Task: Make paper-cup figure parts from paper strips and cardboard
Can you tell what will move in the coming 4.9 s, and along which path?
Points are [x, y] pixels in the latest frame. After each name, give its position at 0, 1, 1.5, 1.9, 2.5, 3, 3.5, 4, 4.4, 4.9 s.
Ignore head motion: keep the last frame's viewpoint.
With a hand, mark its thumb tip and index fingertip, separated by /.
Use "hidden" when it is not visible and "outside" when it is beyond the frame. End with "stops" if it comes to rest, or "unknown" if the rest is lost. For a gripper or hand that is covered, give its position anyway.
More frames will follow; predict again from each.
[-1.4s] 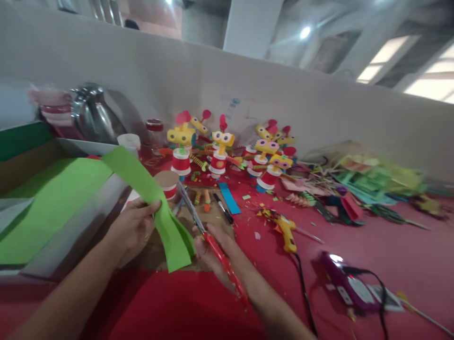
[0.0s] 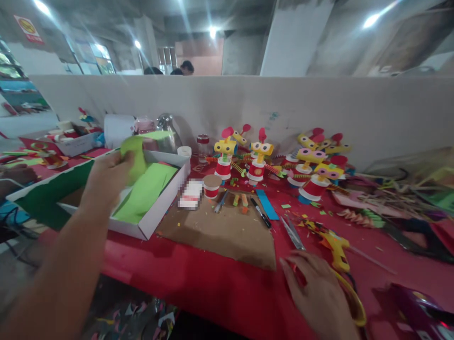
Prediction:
green paper strip: [138, 146] [230, 244] [220, 241] [226, 243] stops
left hand: [138, 157]/[138, 158] [210, 263]/[220, 256] [216, 251]/[219, 252] [218, 245]/[219, 250] [221, 245]/[212, 245] [194, 237]/[188, 240] [181, 234]/[190, 237] [204, 265]/[212, 243] [209, 270]/[214, 245] [209, 267]/[210, 243]
right hand: [286, 261]/[284, 261] [241, 253]/[233, 247] [241, 255]/[237, 256] [251, 253]/[255, 258] [258, 255]/[262, 257] [260, 255]/[265, 257] [269, 254]/[264, 255] [244, 275]/[242, 251] [235, 276]/[236, 251] [243, 282]/[244, 255]

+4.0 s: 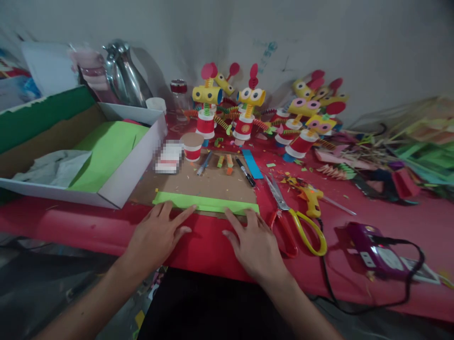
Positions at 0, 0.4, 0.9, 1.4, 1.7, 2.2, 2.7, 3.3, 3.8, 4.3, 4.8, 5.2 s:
green paper strip: [206, 204] [206, 204] [206, 204] [206, 204] [206, 204] [206, 204] [204, 204] [206, 203] [225, 205] [208, 207] [207, 196] [210, 195]
left hand: [186, 227]/[193, 206] [192, 230]/[196, 207] [191, 228]/[191, 205] [190, 227]/[189, 206] [190, 227]/[189, 206] [189, 227]/[180, 204] [179, 216]/[172, 201] [214, 232]/[212, 220] [212, 227]/[209, 215] [210, 204]/[215, 196] [209, 207]/[213, 200] [212, 196]/[210, 198]
right hand: [227, 230]/[225, 209] [218, 232]/[219, 210] [225, 236]/[227, 213] [224, 235]/[228, 212] [226, 235]/[229, 212] [230, 232]/[244, 211] [243, 207]/[242, 202] [242, 213]/[241, 204] [239, 224]/[242, 227] [224, 241]/[226, 233] [243, 208]/[234, 207] [244, 200]/[242, 203]

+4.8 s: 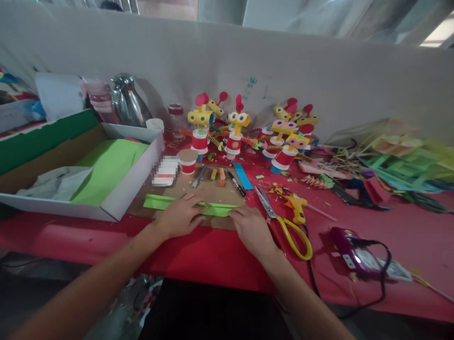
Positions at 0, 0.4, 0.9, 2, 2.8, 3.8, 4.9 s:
left hand: [203, 217]/[208, 210] [206, 206]/[204, 209] [204, 206]/[203, 207] [200, 209]/[218, 207] [183, 204]/[182, 205] [193, 225]/[197, 203] [148, 206]/[150, 197]
right hand: [235, 218]/[227, 217] [236, 210]/[235, 213] [237, 209]/[236, 211] [242, 213]/[233, 212] [211, 226]/[212, 207] stops

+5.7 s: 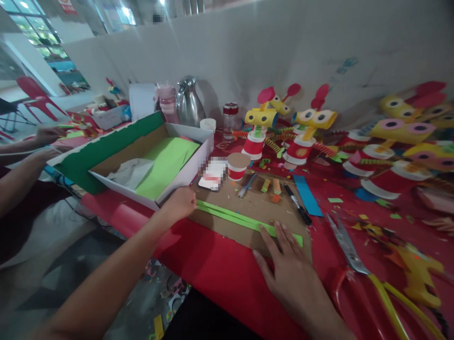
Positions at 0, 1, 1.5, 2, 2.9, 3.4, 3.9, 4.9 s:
left hand: [194, 206]/[194, 208] [212, 237]/[214, 211] [208, 234]/[209, 210] [205, 228]/[194, 203] [250, 220]/[259, 221] [251, 214]/[260, 216] [263, 213]/[265, 218] [271, 215]/[272, 217]
right hand: [258, 251]/[261, 228] [258, 251]/[261, 227] [258, 251]/[261, 228] [258, 251]/[261, 227] [282, 231]/[273, 229] [281, 231]/[274, 219] [281, 221]/[276, 222] [289, 219]/[285, 216]

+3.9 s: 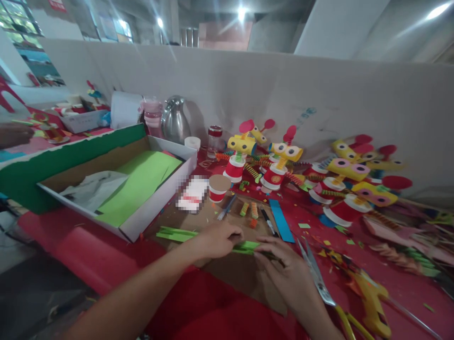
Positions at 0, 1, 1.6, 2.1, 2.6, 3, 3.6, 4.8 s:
green paper strip: [214, 242] [218, 245] [220, 245] [219, 242] [215, 242] [211, 240] [205, 244] [228, 244]
left hand: [240, 242]/[242, 248] [248, 246]/[249, 248] [254, 251]/[254, 247] [250, 246]/[245, 250] [250, 245]/[251, 246] [246, 243]/[250, 246] [249, 249]/[255, 249] [202, 230]/[208, 233]
right hand: [258, 253]/[252, 253] [264, 252]/[261, 248] [266, 247]/[269, 249] [269, 247]/[270, 247] [269, 249]/[273, 249] [266, 250]/[266, 243] [268, 252]/[256, 249] [267, 253]/[260, 254]

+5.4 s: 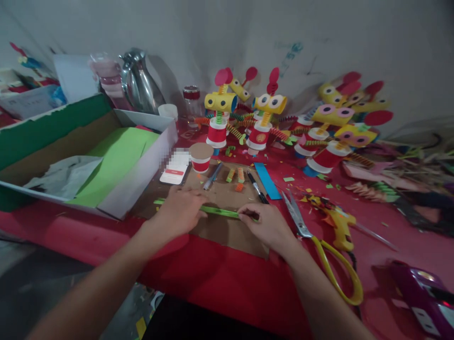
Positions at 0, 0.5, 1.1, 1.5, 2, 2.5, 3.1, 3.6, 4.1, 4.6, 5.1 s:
green paper strip: [209, 210] [209, 214] [215, 215] [204, 218] [204, 217] [202, 218] [201, 217] [206, 217] stops
left hand: [202, 208]/[207, 207] [221, 212]/[226, 217] [197, 211]/[201, 214] [173, 223]/[184, 217] [173, 233]/[184, 217] [171, 233]/[178, 213] [162, 212]/[166, 211] [158, 208]/[167, 211] [157, 216]/[168, 216] [157, 222]/[176, 220] [184, 236]/[192, 218]
right hand: [242, 216]/[236, 216] [239, 216]/[236, 217] [239, 216]/[238, 220] [240, 229]/[227, 220] [245, 232]/[230, 221] [254, 238]/[237, 222] [258, 229]/[242, 220] [262, 223]/[252, 225] [257, 224]/[246, 221] [256, 234]/[245, 221] [226, 241]/[231, 218]

